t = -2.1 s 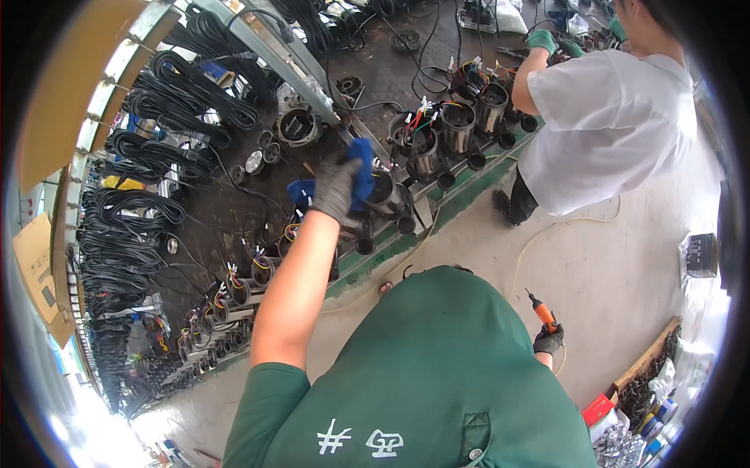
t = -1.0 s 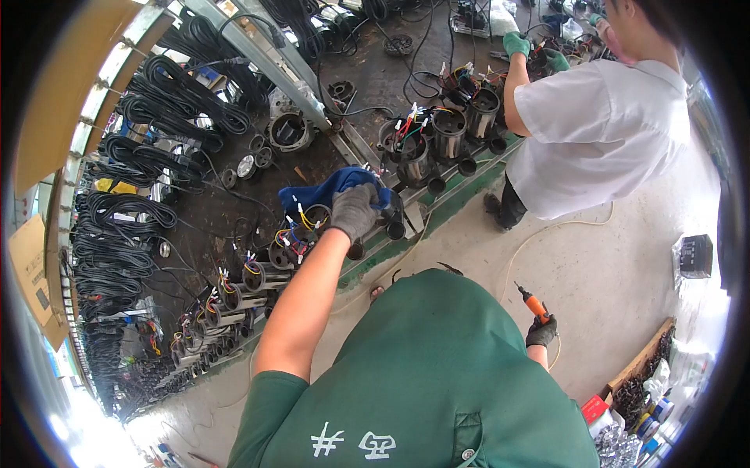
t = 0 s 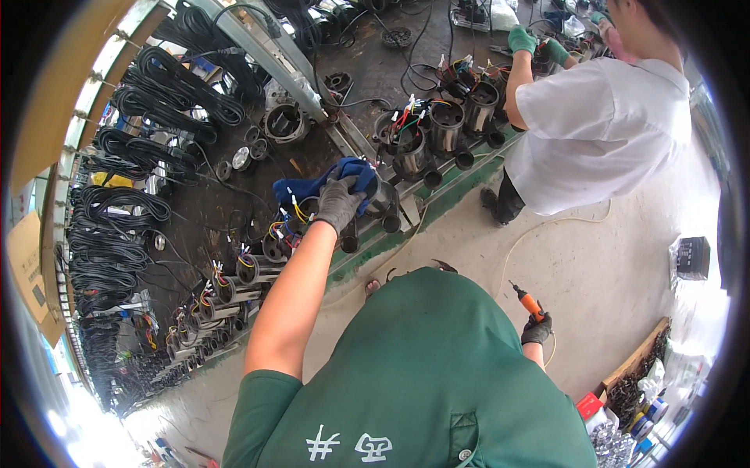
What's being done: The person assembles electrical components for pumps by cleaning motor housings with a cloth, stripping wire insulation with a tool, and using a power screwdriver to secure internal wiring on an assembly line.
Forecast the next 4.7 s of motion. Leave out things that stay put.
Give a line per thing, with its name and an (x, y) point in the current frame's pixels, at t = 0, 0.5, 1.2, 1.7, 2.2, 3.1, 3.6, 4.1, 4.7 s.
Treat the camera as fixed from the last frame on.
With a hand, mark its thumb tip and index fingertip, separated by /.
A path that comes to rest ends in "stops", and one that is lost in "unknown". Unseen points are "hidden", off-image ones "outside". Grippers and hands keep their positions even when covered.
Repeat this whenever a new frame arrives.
blue cloth: (334, 181) (338, 181) (356, 175) (369, 167) (339, 108) (326, 427) (316, 442) (149, 339) (165, 322)
orange power screwdriver: (531, 305) (531, 302) (534, 298) (533, 293) (516, 266) (396, 292) (306, 327) (278, 335) (198, 377)
short metal socket bit: (512, 283) (511, 280) (514, 279) (511, 276) hidden hidden (304, 330) (276, 336) (203, 378)
left hand: (364, 196)/(358, 177) (361, 184)/(351, 169) (387, 197)/(369, 169) (389, 192)/(390, 173) (296, 149)/(275, 138) (315, 454)/(313, 454) (289, 459)/(288, 460) (125, 373)/(120, 370) (175, 381)/(171, 375)
right hand: (548, 312)/(541, 307) (550, 309)/(542, 309) (553, 306)/(545, 306) (539, 258)/(532, 261) (498, 216)/(492, 221) (403, 268)/(400, 270) (312, 303)/(317, 309) (288, 317)/(290, 324) (199, 364)/(205, 365)

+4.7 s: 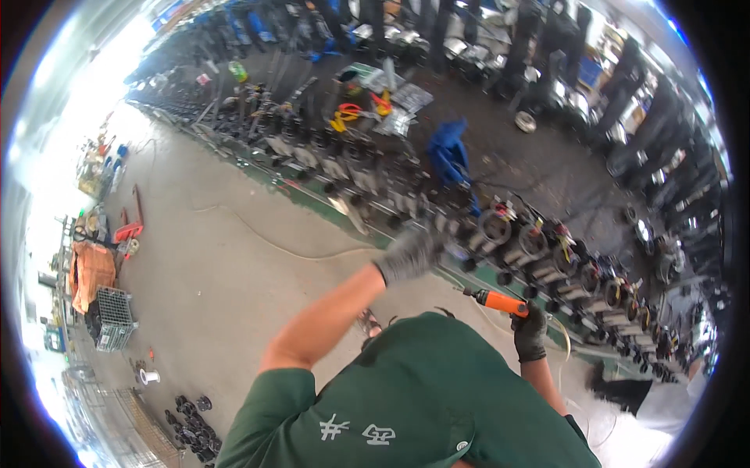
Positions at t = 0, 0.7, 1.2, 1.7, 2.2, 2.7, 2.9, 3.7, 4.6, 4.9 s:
orange power screwdriver: (504, 304) (307, 207) (286, 153) (301, 150) (350, 227) (375, 234) (380, 239) (356, 213) stops
short metal socket bit: (459, 290) hidden hidden hidden (260, 110) (242, 123) (236, 129) (233, 113) (237, 128) (236, 132)
left hand: (438, 249)/(444, 235) (266, 230)/(265, 226) (249, 173)/(252, 174) (264, 145)/(262, 147) (256, 111)/(255, 120) (239, 124)/(242, 131) (232, 130)/(236, 136) (229, 113)/(237, 115) (233, 132)/(236, 124) (235, 132)/(236, 126)
right hand: (532, 302)/(523, 305) (327, 179)/(322, 190) (296, 136)/(291, 143) (314, 139)/(312, 146) (354, 221)/(357, 222) (377, 228)/(382, 227) (385, 235)/(389, 235) (253, 133)/(259, 135) (235, 132)/(243, 128) (233, 132)/(239, 131)

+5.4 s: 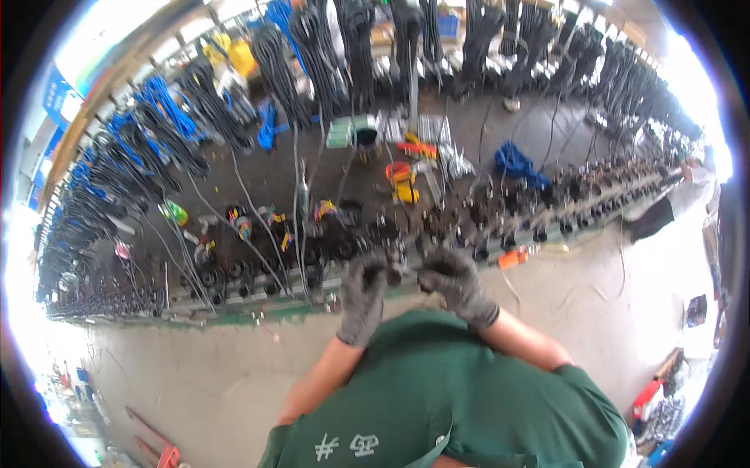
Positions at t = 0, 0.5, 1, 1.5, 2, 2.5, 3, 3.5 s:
short metal socket bit: (422, 275) (454, 272) (562, 265) (570, 221) hidden hidden hidden hidden
long thin metal rod: (434, 278) (462, 276) (569, 267) (601, 233) (636, 179) (652, 100) hidden hidden
left hand: (384, 276)/(388, 265) (445, 275)/(449, 266) (560, 269)/(562, 260) (568, 219)/(566, 218) (560, 190)/(559, 191) (550, 197)/(548, 198) (561, 222)/(564, 224) (557, 243)/(557, 244)
right hand: (426, 276)/(426, 267) (470, 282)/(471, 269) (577, 267)/(577, 260) (613, 237)/(609, 234) (645, 187)/(641, 185) (653, 106)/(649, 100) (636, 52)/(634, 47) (629, 44)/(627, 39)

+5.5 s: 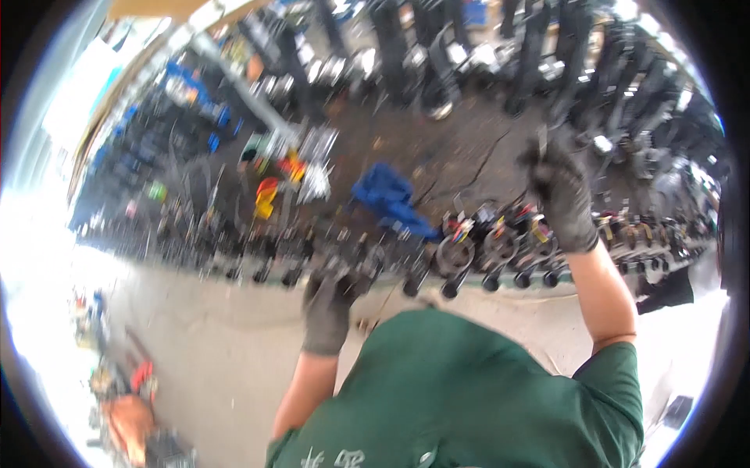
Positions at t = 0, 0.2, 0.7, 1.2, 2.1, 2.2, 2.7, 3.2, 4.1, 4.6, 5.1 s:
short metal socket bit: hidden (364, 263) (362, 288) (335, 310) (269, 309) (264, 312) (247, 317) (234, 321) hidden hidden hidden
long thin metal rod: (543, 140) (419, 244) (371, 281) (339, 311) (292, 306) (287, 309) (260, 323) stops
left hand: (339, 277)/(340, 258) (350, 267)/(357, 258) (351, 297)/(352, 293) (324, 313)/(327, 308) (260, 311)/(261, 308) (256, 316)/(255, 312) (249, 333)/(249, 331) (235, 331)/(237, 316) (255, 332)/(252, 324) stops
right hand: (549, 158)/(536, 148) (432, 255)/(421, 240) (385, 288)/(377, 274) (346, 310)/(331, 297) (311, 308)/(301, 300) (305, 315)/(298, 306) (268, 319)/(267, 313) (257, 331)/(258, 325) (261, 339)/(261, 331) (258, 333)/(250, 323) (259, 336)/(265, 333)

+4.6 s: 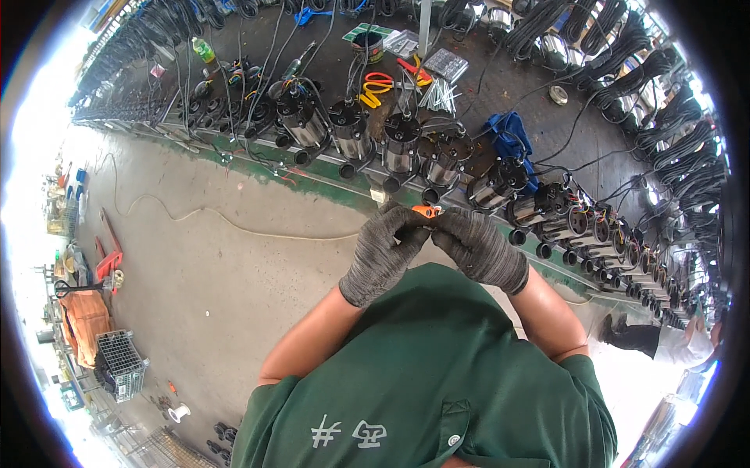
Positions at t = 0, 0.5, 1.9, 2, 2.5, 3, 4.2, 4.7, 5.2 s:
long thin metal rod: (429, 228) (430, 230) hidden hidden hidden (394, 297) (263, 432) (251, 423) (205, 356)
left hand: (422, 232)/(426, 223) (418, 228)/(422, 219) (429, 240)/(432, 223) (425, 245)/(429, 227) (422, 260)/(417, 250) (367, 315)/(366, 310) (263, 441)/(260, 436) (246, 433)/(251, 428) (196, 372)/(192, 364)
right hand: (437, 238)/(429, 222) (442, 243)/(441, 240) (439, 240)/(431, 228) (437, 242)/(438, 249) (433, 254)/(413, 230) (423, 289)/(414, 280) (266, 422)/(259, 424) (259, 413)/(248, 415) (213, 339)/(209, 336)

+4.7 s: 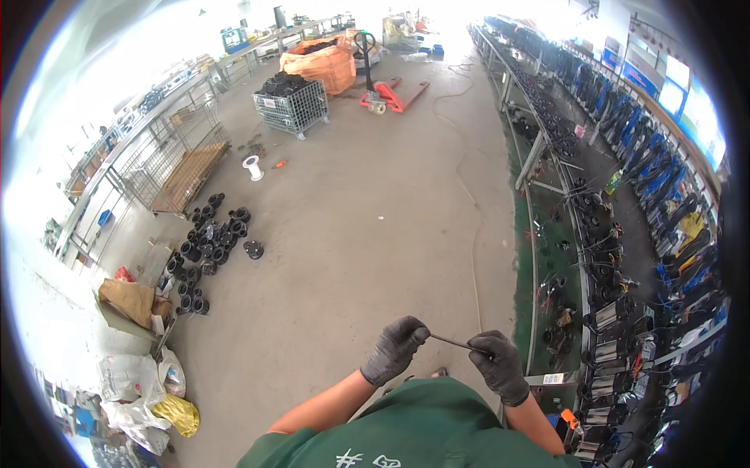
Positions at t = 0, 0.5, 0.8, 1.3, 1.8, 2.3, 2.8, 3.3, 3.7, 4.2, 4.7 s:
long thin metal rod: (451, 342) (517, 289) (543, 276) (567, 283) (559, 284) (569, 344) (584, 403) (609, 404) (630, 399) (631, 400) (635, 389)
left hand: (426, 332)/(425, 335) (499, 277)/(503, 273) (525, 265)/(530, 260) (556, 267)/(559, 266) (551, 266)/(552, 268) (575, 318)/(574, 323) (599, 379)/(597, 381) (624, 381)/(621, 383) (641, 384)/(640, 384) (643, 386)/(642, 387) (647, 375)/(645, 375)
right hand: (474, 353)/(475, 343) (535, 300)/(533, 294) (563, 286)/(556, 283) (580, 303)/(582, 295) (564, 306)/(570, 301) (558, 371)/(565, 367) (568, 426)/(570, 423) (597, 427)/(596, 425) (619, 417)/(617, 414) (621, 413)/(620, 413) (622, 402)/(624, 403)

